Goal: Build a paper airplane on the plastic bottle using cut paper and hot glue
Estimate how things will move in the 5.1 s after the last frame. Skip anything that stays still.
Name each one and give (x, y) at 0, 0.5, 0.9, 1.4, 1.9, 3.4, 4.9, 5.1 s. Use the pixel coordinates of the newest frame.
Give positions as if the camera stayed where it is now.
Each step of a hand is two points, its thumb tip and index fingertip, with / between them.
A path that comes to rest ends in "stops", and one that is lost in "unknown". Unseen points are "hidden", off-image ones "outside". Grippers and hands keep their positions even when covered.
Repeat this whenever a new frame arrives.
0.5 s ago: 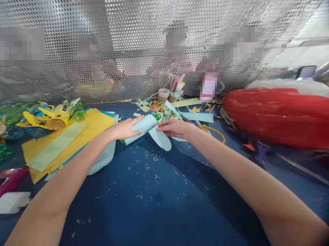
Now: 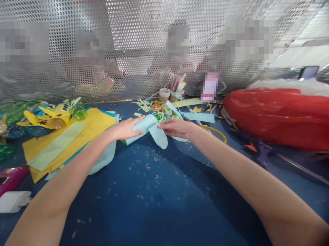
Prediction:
light blue paper wing: (159, 136) (160, 135) (161, 134) (162, 134) (160, 135) (157, 137) (163, 141) (164, 142)
light blue paper wing: (180, 139) (180, 139) (180, 139) (180, 139) (180, 139) hidden (177, 136) (175, 133)
right hand: (157, 127)/(158, 126) (158, 125)/(158, 124) (157, 125)/(158, 125) (157, 125)/(158, 125) (156, 125)/(158, 125) (151, 127)/(159, 131) (174, 128)/(170, 126) (174, 124)/(169, 121)

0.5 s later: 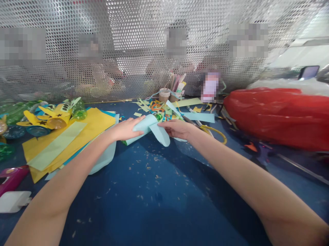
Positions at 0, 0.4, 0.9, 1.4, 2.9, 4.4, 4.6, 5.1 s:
light blue paper wing: (160, 135) (161, 134) (162, 134) (160, 135) (157, 137) (163, 141) (164, 142) (160, 129)
light blue paper wing: (180, 139) (180, 139) (180, 139) (180, 139) hidden (177, 136) (175, 133) (187, 120)
left hand: (144, 132)/(145, 115) (144, 133)/(145, 116) (145, 133)/(146, 116) (145, 133)/(146, 116) (145, 133)/(146, 116) (144, 130)/(142, 115) (145, 128)/(142, 116) (139, 120)/(140, 113)
right hand: (158, 125)/(158, 124) (157, 125)/(159, 125) (157, 125)/(158, 125) (156, 125)/(158, 125) (151, 127)/(159, 131) (174, 128)/(170, 126) (174, 124)/(169, 121) (177, 114)/(175, 109)

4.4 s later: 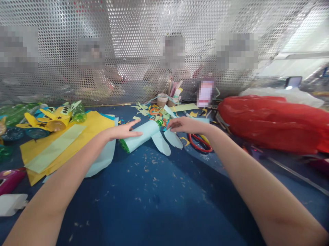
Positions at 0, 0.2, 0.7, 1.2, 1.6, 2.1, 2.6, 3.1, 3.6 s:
green bottle wrapped in light blue paper: (141, 135) (141, 136) (138, 129) (139, 121) (141, 121) (144, 120) (152, 123) (153, 123) (151, 121)
light blue paper wing: (161, 143) (162, 144) (158, 132) (155, 109) (148, 102) (141, 100) (141, 113) (142, 115) (138, 115)
light blue paper wing: (173, 139) (171, 135) (181, 124) (180, 130) (176, 141) (173, 134) (180, 126) (182, 124) (161, 145)
left hand: (143, 133)/(141, 119) (143, 132)/(140, 120) (138, 124)/(139, 117) (137, 124)/(134, 106) (139, 124)/(132, 105) (128, 109)/(130, 110) (135, 124)/(134, 120) (140, 126)/(137, 123) (138, 125)/(135, 120)
right hand: (171, 131)/(167, 130) (171, 128)/(166, 125) (174, 118)/(172, 113) (169, 126)/(165, 124) (165, 138)/(159, 134) (161, 126)/(159, 119) (169, 117)/(168, 117) (173, 115)/(174, 116) (154, 137)/(152, 136)

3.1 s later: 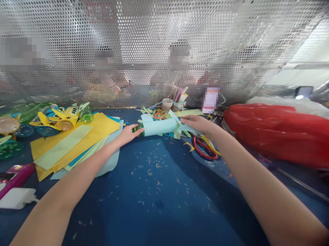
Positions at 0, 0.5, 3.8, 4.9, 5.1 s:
blue hot glue gun: (264, 161) (264, 161) (167, 146) stops
light blue paper wing: (147, 118) (144, 118) (141, 121) stops
light blue paper wing: (187, 129) (165, 149) hidden hidden hidden
right hand: (179, 120)/(179, 121) (159, 141)/(156, 140) (158, 148)/(160, 155) stops

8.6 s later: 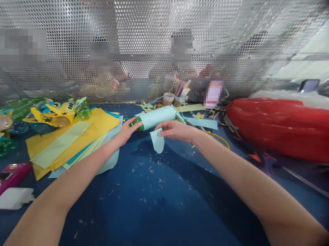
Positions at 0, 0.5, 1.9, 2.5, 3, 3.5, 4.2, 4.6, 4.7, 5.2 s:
right hand: (158, 135)/(155, 132) (155, 128)/(155, 131) (155, 129)/(155, 131) (153, 132)/(155, 134) stops

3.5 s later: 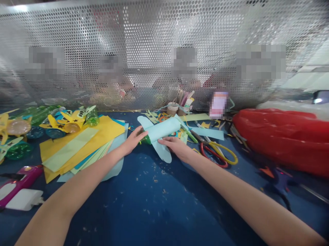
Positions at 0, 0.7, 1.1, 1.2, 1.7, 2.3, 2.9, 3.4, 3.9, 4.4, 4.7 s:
left hand: (148, 131)/(148, 126) (146, 130)/(147, 127) (147, 130)/(148, 130) (147, 130)/(148, 130) (146, 130)/(148, 130) (144, 129)/(145, 131) (145, 131)/(147, 133) (146, 130)/(148, 133) (145, 128)/(150, 130) (145, 130)/(147, 131) (145, 129)/(149, 129)

